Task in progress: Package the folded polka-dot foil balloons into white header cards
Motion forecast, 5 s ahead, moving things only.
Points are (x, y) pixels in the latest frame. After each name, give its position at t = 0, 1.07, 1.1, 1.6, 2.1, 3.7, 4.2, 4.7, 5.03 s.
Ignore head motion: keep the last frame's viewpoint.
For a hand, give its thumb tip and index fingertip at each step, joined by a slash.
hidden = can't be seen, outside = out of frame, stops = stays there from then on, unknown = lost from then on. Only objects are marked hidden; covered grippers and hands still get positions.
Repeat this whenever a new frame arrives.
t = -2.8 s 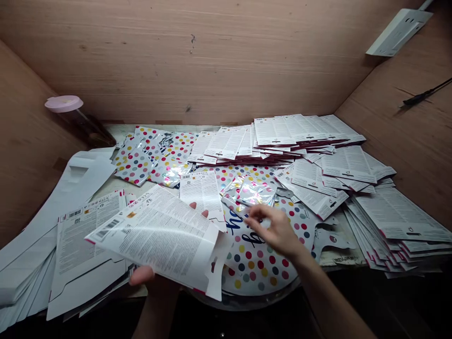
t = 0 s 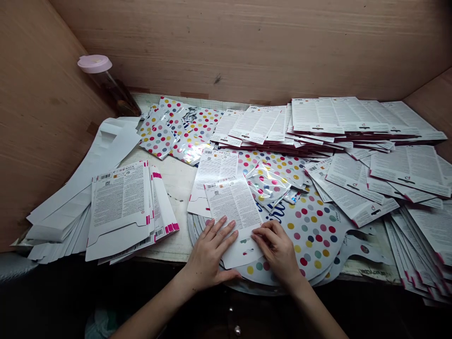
white header card sleeve: (234, 219) (236, 216) (236, 215) (235, 211) (350, 118) stops
white header card sleeve: (213, 173) (213, 173) (213, 173) (213, 173) (217, 182) (185, 239) (203, 238) (176, 226) (192, 233)
left hand: (241, 277)/(239, 232) (227, 258)/(233, 253) (226, 255)/(231, 253) (221, 237)/(212, 243) (214, 191)/(197, 180) unknown
right hand: (257, 234)/(253, 233) (254, 258)/(248, 255) (251, 253)/(245, 253) (256, 236)/(258, 239) (386, 103)/(373, 119) (248, 244)/(226, 220) (248, 237)/(210, 229) (272, 244)/(232, 234) (255, 194)/(257, 169)

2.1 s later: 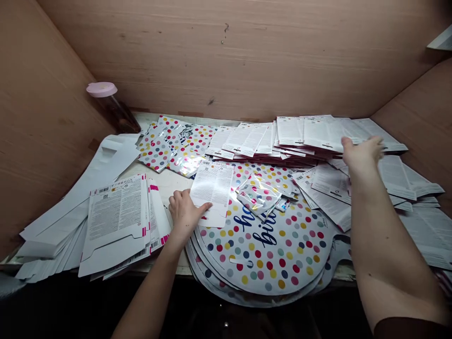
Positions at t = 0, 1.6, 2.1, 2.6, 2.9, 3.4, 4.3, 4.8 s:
white header card sleeve: (211, 192) (181, 239) (196, 236) (173, 232) (187, 236) (186, 208) (185, 215) (209, 223)
folded polka-dot foil balloon: (258, 194) (258, 194) (258, 194) (258, 194) (257, 192) (248, 243) (221, 248) hidden
right hand: (349, 123)/(342, 135) (239, 249)/(219, 228) (239, 242)/(205, 236) (257, 244)/(224, 239) (249, 204)/(249, 179) (270, 255)/(244, 229) (228, 268)/(213, 233) unknown

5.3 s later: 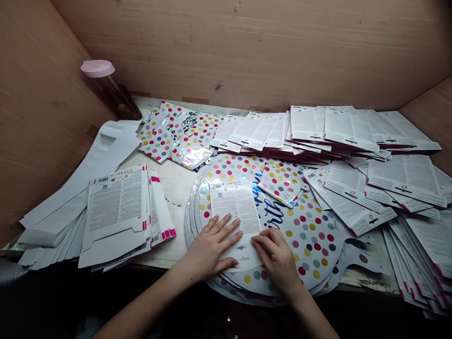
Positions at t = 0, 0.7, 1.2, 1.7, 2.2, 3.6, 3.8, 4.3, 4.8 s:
white header card sleeve: (236, 223) (235, 223) (238, 226) (236, 216) (342, 120) (337, 126) stops
stack of white header cards: (115, 216) (115, 216) (115, 216) (115, 216) (115, 216) (114, 220) (116, 219) (108, 218) (82, 225)
left hand: (236, 258)/(245, 234) (237, 285)/(244, 234) (230, 284)/(240, 252) (224, 242)/(215, 236) (259, 219)/(254, 198) (111, 219)/(98, 222) (113, 216)/(102, 215) (97, 217)/(102, 209) (80, 225)/(3, 214)
right hand: (256, 240)/(252, 239) (252, 239)/(250, 243) (258, 286)/(257, 275) (246, 241)/(258, 241) (370, 126)/(367, 131) (262, 219)/(262, 213) (256, 224)/(256, 220) (133, 216)/(141, 207) (137, 229)/(127, 220)

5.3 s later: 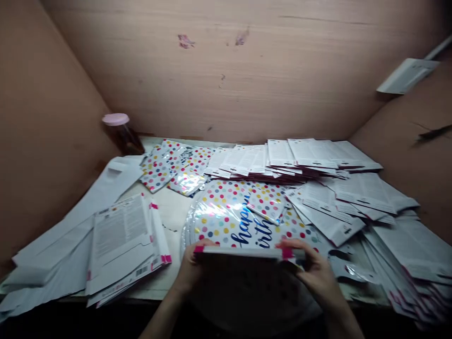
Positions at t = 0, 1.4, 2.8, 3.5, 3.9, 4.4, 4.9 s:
stack of white header cards: (247, 259) (249, 264) (263, 277) (264, 275) (254, 266) (246, 264) (247, 268)
left hand: (223, 256)/(221, 255) (227, 254)/(219, 246) (244, 271)/(237, 255) (234, 255)/(230, 242) (230, 255)/(226, 246) (225, 255)/(219, 245) (227, 265)/(221, 250)
right hand: (283, 262)/(279, 246) (288, 275)/(270, 256) (294, 275)/(298, 260) (324, 278)/(320, 275) (292, 281)/(290, 253) (288, 266)/(278, 253) (288, 266)/(281, 253)

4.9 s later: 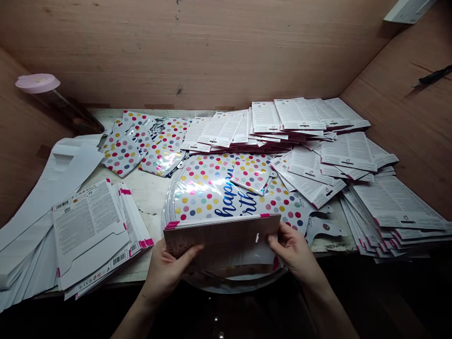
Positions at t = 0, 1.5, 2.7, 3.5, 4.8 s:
stack of white header cards: (223, 245) (242, 250) (240, 255) (246, 273) (231, 261)
left hand: (202, 244)/(199, 229) (202, 237)/(203, 219) (210, 243)/(208, 221) (215, 250)/(216, 226) (201, 245)/(203, 229)
right hand: (266, 235)/(260, 224) (286, 240)/(275, 243) (288, 251)/(274, 235) (302, 284)/(284, 265) (311, 285)/(328, 297)

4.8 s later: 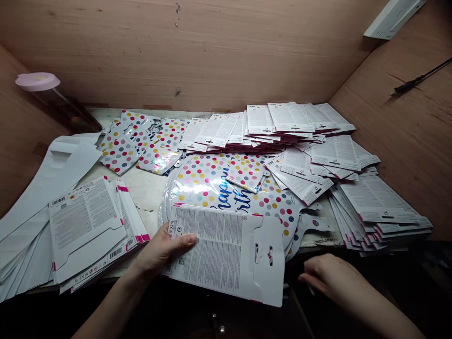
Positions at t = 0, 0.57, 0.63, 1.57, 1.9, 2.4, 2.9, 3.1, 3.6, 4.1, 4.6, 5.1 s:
stack of white header cards: (226, 254) (217, 235) (229, 232) (205, 189) stops
stack of white header cards: (86, 229) (86, 229) (86, 229) (100, 227) (80, 236) (24, 225) (235, 256) (227, 241) (214, 247) (214, 243) (229, 236) (226, 232)
left hand: (197, 236)/(199, 223) (195, 245)/(198, 227) (195, 249)/(194, 207) (77, 227)/(70, 230) (62, 235)/(62, 234) (5, 255)/(12, 239) (193, 257)/(194, 241) (196, 247)/(200, 236) (185, 243)/(190, 235) (190, 246)/(190, 237) (214, 241)/(213, 231) (208, 230)/(204, 219)
right hand: (299, 274)/(315, 285) (264, 243)/(246, 235) (269, 235)/(251, 229) (155, 211)/(149, 209) (115, 228)/(106, 226) (108, 231)/(119, 212) (258, 247)/(249, 244) (251, 240)/(251, 232) (247, 232)/(235, 226) (251, 231)/(268, 217) (271, 223)/(268, 223) (301, 247)/(297, 254)

